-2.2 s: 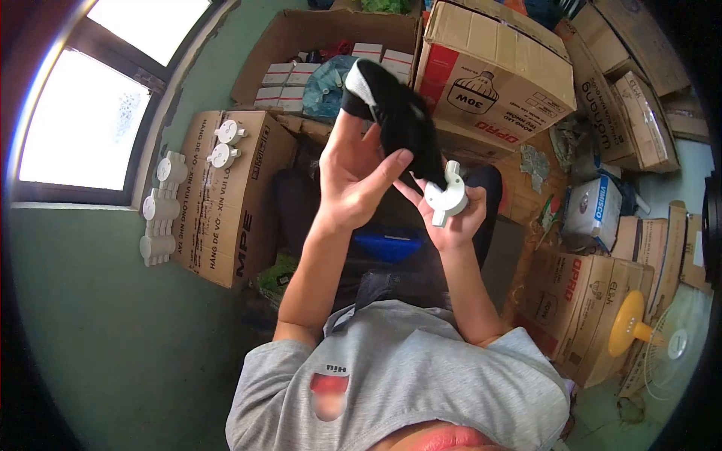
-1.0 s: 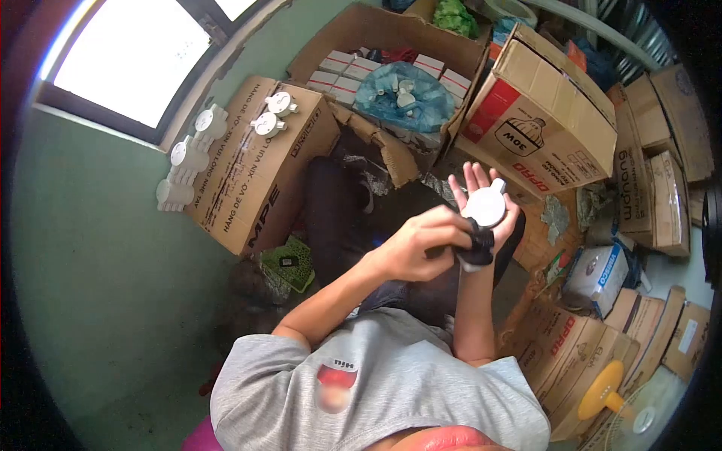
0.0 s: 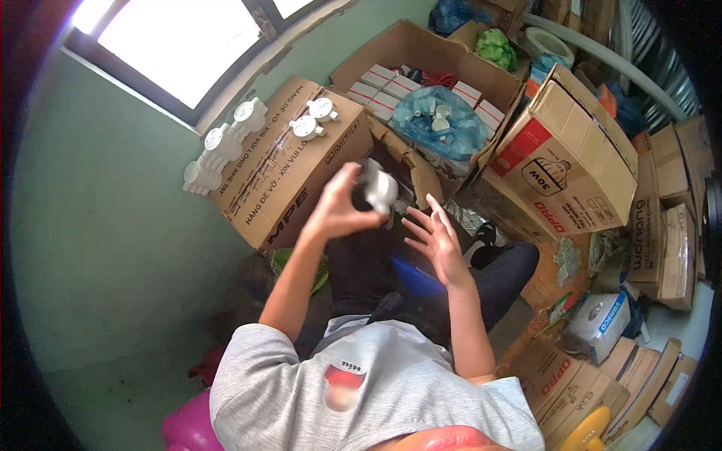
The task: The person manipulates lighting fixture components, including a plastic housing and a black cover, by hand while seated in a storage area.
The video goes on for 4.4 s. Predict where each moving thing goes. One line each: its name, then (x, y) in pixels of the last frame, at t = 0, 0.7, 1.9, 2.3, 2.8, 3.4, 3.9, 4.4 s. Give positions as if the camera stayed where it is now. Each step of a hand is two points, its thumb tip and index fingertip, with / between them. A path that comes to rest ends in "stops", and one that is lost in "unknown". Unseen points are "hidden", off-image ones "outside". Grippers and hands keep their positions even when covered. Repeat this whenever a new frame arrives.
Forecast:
black cloth with white trim: (363, 200) (287, 151) (480, 234) (457, 224) (465, 232) (489, 228) (483, 219) (467, 217)
white round plastic junction box: (380, 188) (282, 133) (291, 145) stops
white round plastic junction box: (247, 112) (247, 112) (260, 100) (445, 217) (456, 227) (475, 210) (458, 227) (468, 229)
left hand: (378, 215)/(362, 169) (299, 142)/(287, 138) (273, 98)/(258, 85) (448, 198)/(454, 186) (447, 200)/(453, 179) (462, 208)/(476, 174) (465, 225)/(475, 187) (459, 232)/(473, 184)
right hand: (440, 213)/(428, 198) (438, 222)/(426, 210) (488, 248)/(485, 230) (463, 233)/(472, 204) (463, 251)/(471, 218) (481, 227)/(505, 188) (475, 221)/(500, 180) (464, 236)/(485, 200)

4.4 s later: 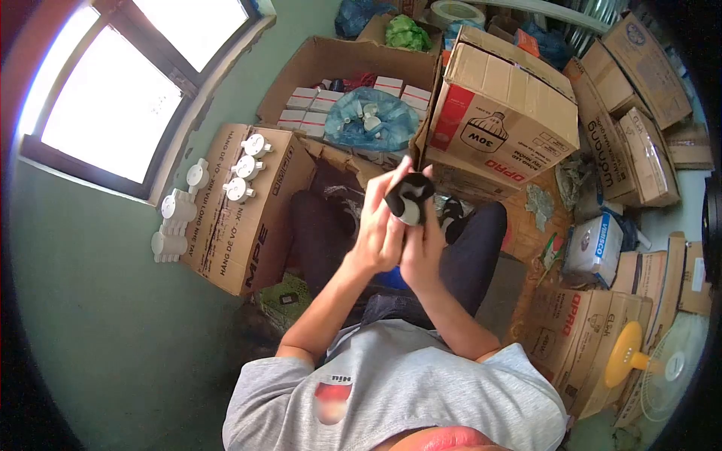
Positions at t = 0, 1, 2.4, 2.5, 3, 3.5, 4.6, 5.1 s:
black cloth with white trim: (410, 196) (455, 173) (415, 206) (407, 201) (398, 192) (443, 195) (449, 215) (440, 197)
white round plastic junction box: (412, 206) (432, 203) (444, 182) (447, 188) (435, 191) hidden (477, 187) (459, 207)
left hand: (403, 212)/(402, 164) (432, 204)/(430, 167) (413, 219)/(408, 189) (389, 209)/(392, 194) (413, 205)/(409, 179) (431, 221)/(458, 190) (426, 239)/(457, 222) (429, 210)/(445, 198)
right hand: (413, 214)/(421, 174) (437, 193)/(418, 181) (454, 176)/(439, 171) (458, 179)/(441, 175) (446, 188)/(430, 184) (467, 187)/(440, 175) (492, 178)/(467, 165) (470, 192)/(456, 175)

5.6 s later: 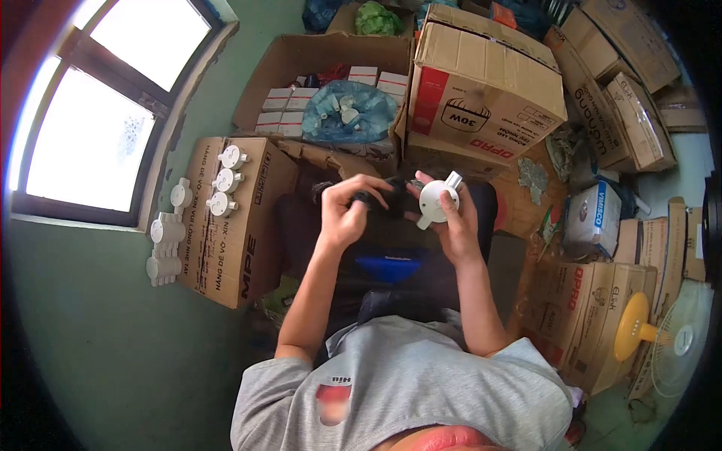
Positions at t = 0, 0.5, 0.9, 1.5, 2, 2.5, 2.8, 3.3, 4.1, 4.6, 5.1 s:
black cloth with white trim: (381, 198) (388, 174) (391, 177) (398, 192) (434, 209) (418, 216) (430, 229) (396, 198) (391, 212) (361, 245) (280, 268)
white round plastic junction box: (438, 201) (423, 204) (421, 204) (436, 197) (431, 166) (453, 183) (459, 176) (445, 179) (440, 170) (378, 215) (259, 231)
left hand: (365, 207)/(384, 202) (374, 191)/(403, 171) (376, 201)/(404, 171) (375, 210)/(401, 181) (428, 234)/(449, 204) (406, 238)/(429, 211) (404, 247)/(433, 228) (396, 224)/(405, 195) (404, 233)/(425, 218) (391, 259)/(362, 194) (280, 248)/(241, 229)
right hand: (442, 191)/(436, 182) (410, 214)/(419, 201) (422, 218)/(430, 197) (417, 203)/(429, 171) (468, 185)/(442, 157) (478, 184)/(473, 159) (477, 173)/(479, 151) (449, 183)/(485, 158) (437, 169)/(460, 149) (372, 213)/(383, 178) (320, 245)/(321, 209)

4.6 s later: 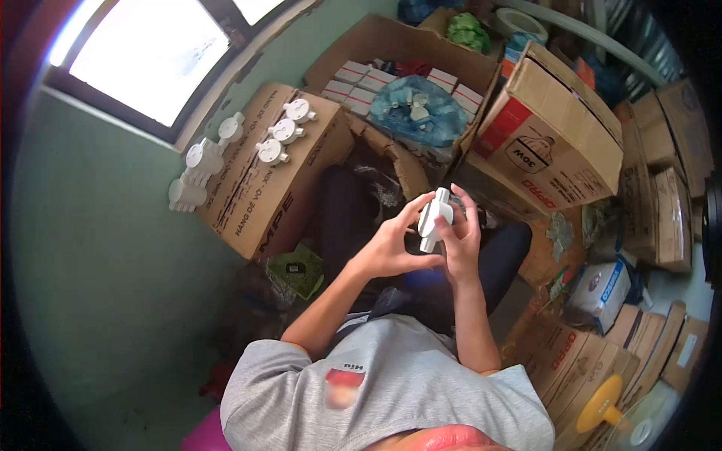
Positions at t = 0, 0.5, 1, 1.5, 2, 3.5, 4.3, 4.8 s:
black cloth with white trim: (415, 241) (317, 236) (282, 215) (430, 231) (454, 240) (453, 186) (457, 248) (465, 205)
white round plastic junction box: (435, 219) (305, 192) (258, 173) stops
white round plastic junction box: (230, 127) (230, 127) (230, 127) (230, 128) (225, 126) (436, 185) (432, 241) (416, 188)
left hand: (439, 265)/(433, 194) (325, 216)/(290, 184) (293, 182)/(265, 169) (251, 127)/(242, 116) (233, 131)/(231, 116) (433, 182)/(441, 162) (424, 228)/(445, 212) (413, 174)/(418, 171)
right hand: (438, 216)/(454, 186) (373, 227)/(381, 194) (409, 235)/(409, 213) (462, 225)/(441, 213) (483, 241)/(471, 222) (448, 201)/(439, 187) (435, 215)/(433, 230) (455, 205)/(472, 189)

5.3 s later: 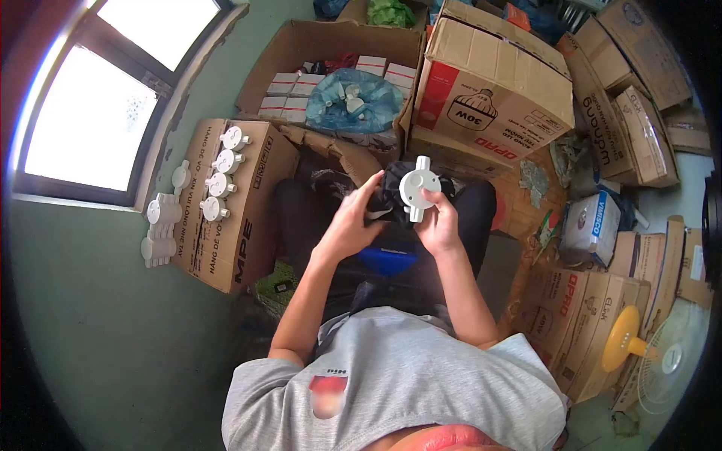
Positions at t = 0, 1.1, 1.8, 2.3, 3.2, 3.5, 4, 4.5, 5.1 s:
black cloth with white trim: (391, 192) (429, 212) (441, 189) (442, 192) (450, 212) (430, 197) (426, 187) (382, 186) (390, 192)
white round plastic junction box: (420, 188) (453, 182) (461, 176) (467, 171) (469, 183) (464, 189) (447, 174) (441, 185) (415, 184)
left hand: (383, 218)/(382, 174) (414, 235)/(419, 208) (424, 205)/(438, 180) (431, 214)/(439, 178) (443, 241)/(445, 228) (423, 216)/(424, 201) (414, 209)/(424, 197) (379, 204)/(376, 188) (381, 211)/(382, 192)
right hand: (427, 188)/(415, 178) (468, 177)/(451, 151) (482, 178)/(448, 142) (485, 168)/(474, 147) (487, 174)/(478, 170) (481, 171)/(482, 170) (458, 160)/(450, 159) (460, 167)/(450, 165) (430, 163)/(429, 157)

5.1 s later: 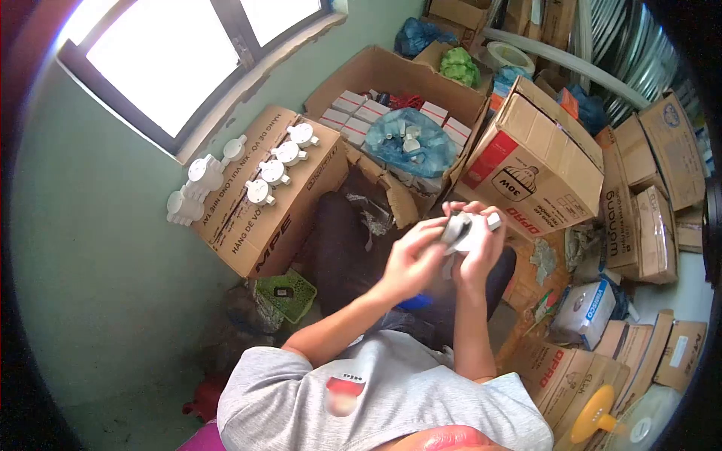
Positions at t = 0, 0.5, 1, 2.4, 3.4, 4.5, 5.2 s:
black cloth with white trim: (453, 232) (443, 247) (442, 255) (256, 260) (452, 273) (449, 211) (473, 231)
white round plastic junction box: (475, 231) (498, 234) (492, 245) (237, 219) hidden hidden hidden
white round plastic junction box: (233, 149) (233, 149) (233, 149) (233, 149) (229, 144) (462, 224) (472, 189)
left hand: (442, 246)/(445, 230) (438, 256)/(447, 244) (444, 246)/(456, 233) (247, 219)/(226, 230) (240, 148)/(235, 134) (432, 204)/(448, 194) (456, 161)/(470, 166)
right hand: (493, 217)/(492, 212) (517, 217)/(513, 217) (510, 236)/(515, 227) (411, 242)/(404, 227) (476, 259)/(449, 251) (450, 210)/(455, 177) (480, 233)/(481, 202)

